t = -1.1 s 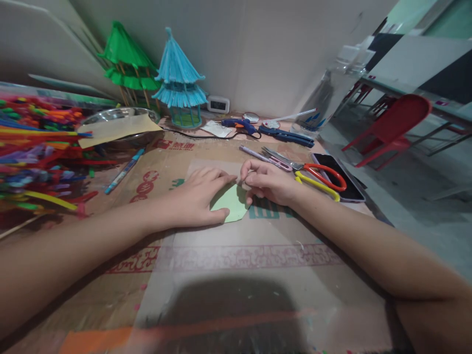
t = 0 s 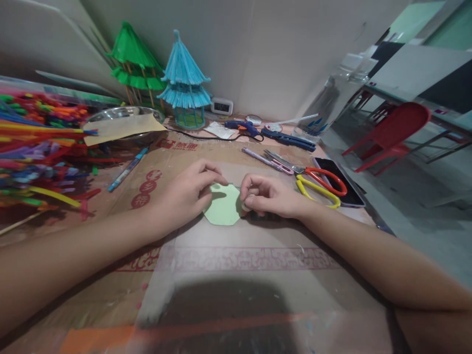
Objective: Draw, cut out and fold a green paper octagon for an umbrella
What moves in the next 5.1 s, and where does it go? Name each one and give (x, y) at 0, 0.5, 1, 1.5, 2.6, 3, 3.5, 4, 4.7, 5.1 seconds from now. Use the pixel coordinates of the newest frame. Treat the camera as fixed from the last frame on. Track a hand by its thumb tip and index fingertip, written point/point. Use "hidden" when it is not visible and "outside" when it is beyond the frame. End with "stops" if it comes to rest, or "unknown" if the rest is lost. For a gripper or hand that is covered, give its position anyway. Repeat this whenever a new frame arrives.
small round coin: (243, 206) (244, 201) (243, 205) (244, 208) (235, 217) (249, 186) (244, 189) (243, 189) (247, 180) (232, 208)
left hand: (208, 189)/(224, 188) (221, 216)/(242, 224) (221, 217)/(245, 224) (222, 218)/(244, 225) (221, 228)/(233, 208) (223, 204)/(231, 188) (221, 207)/(232, 189) (223, 209)/(235, 186) (220, 179)/(219, 176) (218, 174)/(221, 164)
right hand: (240, 204)/(245, 197) (243, 199)/(248, 195) (246, 207)/(247, 205) (244, 209)/(246, 204) (245, 228)/(241, 224) (247, 184)/(252, 179) (242, 187)/(247, 181) (240, 187)/(245, 181) (246, 177)/(250, 172) (232, 206)/(234, 200)

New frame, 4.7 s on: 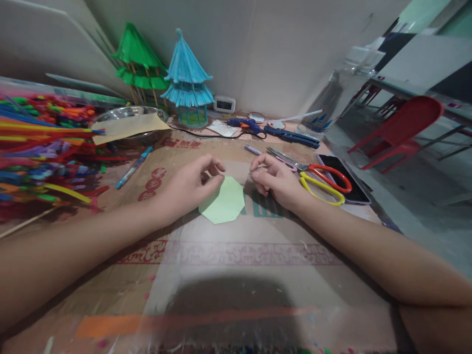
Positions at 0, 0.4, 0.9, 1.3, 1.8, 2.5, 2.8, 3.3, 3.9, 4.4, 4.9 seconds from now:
small round coin: (250, 177) (235, 204) (243, 187) (238, 195) (236, 205) (237, 203) (240, 202) (238, 199) (227, 208) (227, 209) (243, 186)
left hand: (223, 176)/(222, 173) (221, 172)/(224, 161) (221, 177)/(225, 174) (222, 183)/(224, 181) (227, 206)/(229, 197) (226, 206)/(228, 197) (225, 206)/(229, 197) (220, 204)/(230, 197) (219, 207)/(227, 199) (219, 207)/(228, 199) (219, 184)/(226, 190)
right hand: (249, 174)/(253, 169) (235, 202)/(237, 196) (242, 186)/(244, 182) (238, 193)/(238, 190) (240, 207)/(241, 206) (238, 204)/(241, 200) (241, 206)/(243, 201) (237, 198)/(237, 192) (230, 211)/(229, 207) (232, 212)/(231, 210) (241, 185)/(245, 180)

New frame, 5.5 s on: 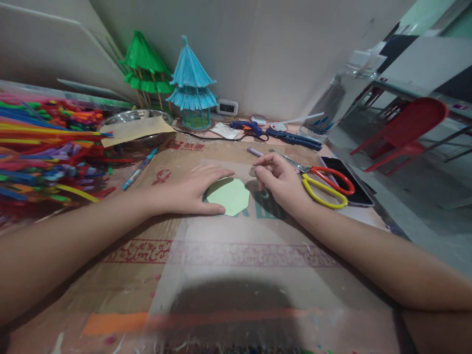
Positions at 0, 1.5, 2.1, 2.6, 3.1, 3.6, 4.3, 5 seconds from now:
small round coin: (253, 172) (234, 186) (239, 188) (243, 188) (243, 187) (234, 187) (242, 168) (246, 158)
left hand: (225, 211)/(234, 177) (227, 208)/(233, 204) (226, 208)/(232, 204) (227, 208)/(232, 204) (227, 208)/(232, 204) (227, 208)/(231, 204) (227, 205)/(231, 200) (220, 191)/(214, 185)
right hand: (253, 168)/(256, 166) (234, 183)/(236, 181) (242, 191)/(243, 188) (246, 189)/(248, 185) (243, 188)/(246, 184) (236, 184)/(239, 182) (242, 165)/(248, 164) (247, 158)/(249, 165)

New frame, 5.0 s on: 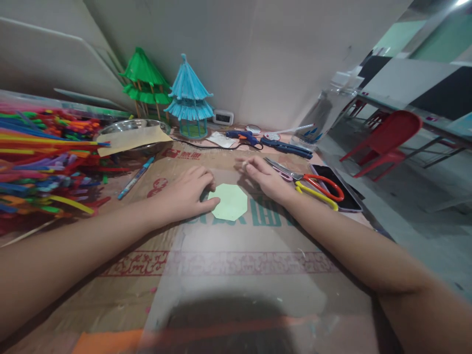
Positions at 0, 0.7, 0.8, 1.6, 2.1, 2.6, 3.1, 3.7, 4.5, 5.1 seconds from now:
light green paper octagon: (228, 202) (228, 201) (228, 203) (213, 170) (214, 171) (227, 196) (237, 197) (239, 194) (234, 191) (238, 213)
small round coin: (242, 168) (274, 232) (281, 246) (257, 263) (239, 276) (243, 193) (247, 187) (254, 180) (250, 182) (235, 205)
left hand: (217, 200)/(211, 194) (217, 199)/(210, 194) (217, 199)/(211, 195) (204, 169)/(209, 171) (205, 165)/(205, 160) (219, 186)/(223, 166) (227, 196)/(216, 205) (222, 184)/(210, 199) (221, 184)/(208, 197) (228, 220)/(236, 198)
right hand: (243, 168)/(245, 174) (266, 236)/(266, 240) (275, 231)/(269, 240) (244, 212)/(247, 212) (250, 252)/(238, 255) (242, 191)/(241, 197) (247, 185)/(244, 188) (255, 175)/(250, 180) (248, 179)/(247, 181) (237, 203)/(230, 201)

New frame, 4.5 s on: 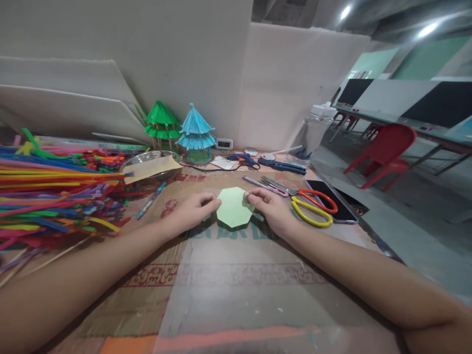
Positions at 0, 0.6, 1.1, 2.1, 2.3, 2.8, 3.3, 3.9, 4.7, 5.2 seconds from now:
light green paper octagon: (235, 207) (239, 228) (239, 224) (242, 222) (245, 223) stops
small round coin: (247, 199) (236, 220) hidden hidden hidden hidden hidden hidden hidden hidden
left hand: (223, 201)/(212, 213) (230, 234)/(237, 213) (231, 238)/(238, 215) (231, 241)/(238, 238) stops
right hand: (245, 197)/(246, 198) (237, 218)/(232, 216) (240, 221)/(238, 226) (246, 222)/(243, 225) (247, 218)/(246, 223) (248, 216)/(246, 219) (251, 223)/(249, 227) (259, 225)/(258, 230) (259, 228)/(258, 234) (249, 223)/(248, 225)

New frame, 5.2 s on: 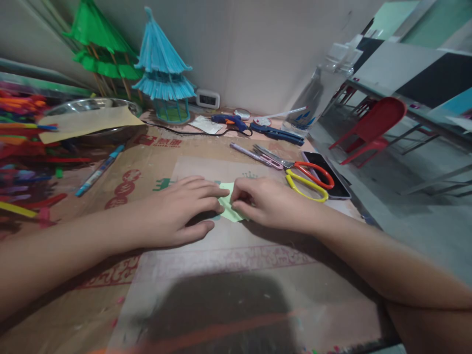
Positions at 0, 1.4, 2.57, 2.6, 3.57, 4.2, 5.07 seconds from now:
light green paper octagon: (231, 202) (247, 196) (241, 196) stops
white foam square: (24, 69) (24, 69) (24, 69) (24, 69) hidden (207, 97) (305, 141)
left hand: (212, 222)/(218, 219) (251, 227)/(250, 192) (232, 184)/(231, 178) (228, 182)/(226, 176) unknown
right hand: (236, 201)/(235, 203) (237, 162)/(245, 164) (228, 174)/(240, 173) (229, 173)/(239, 172) (230, 167)/(235, 176) (308, 126)/(253, 162) (360, 162)/(325, 165)

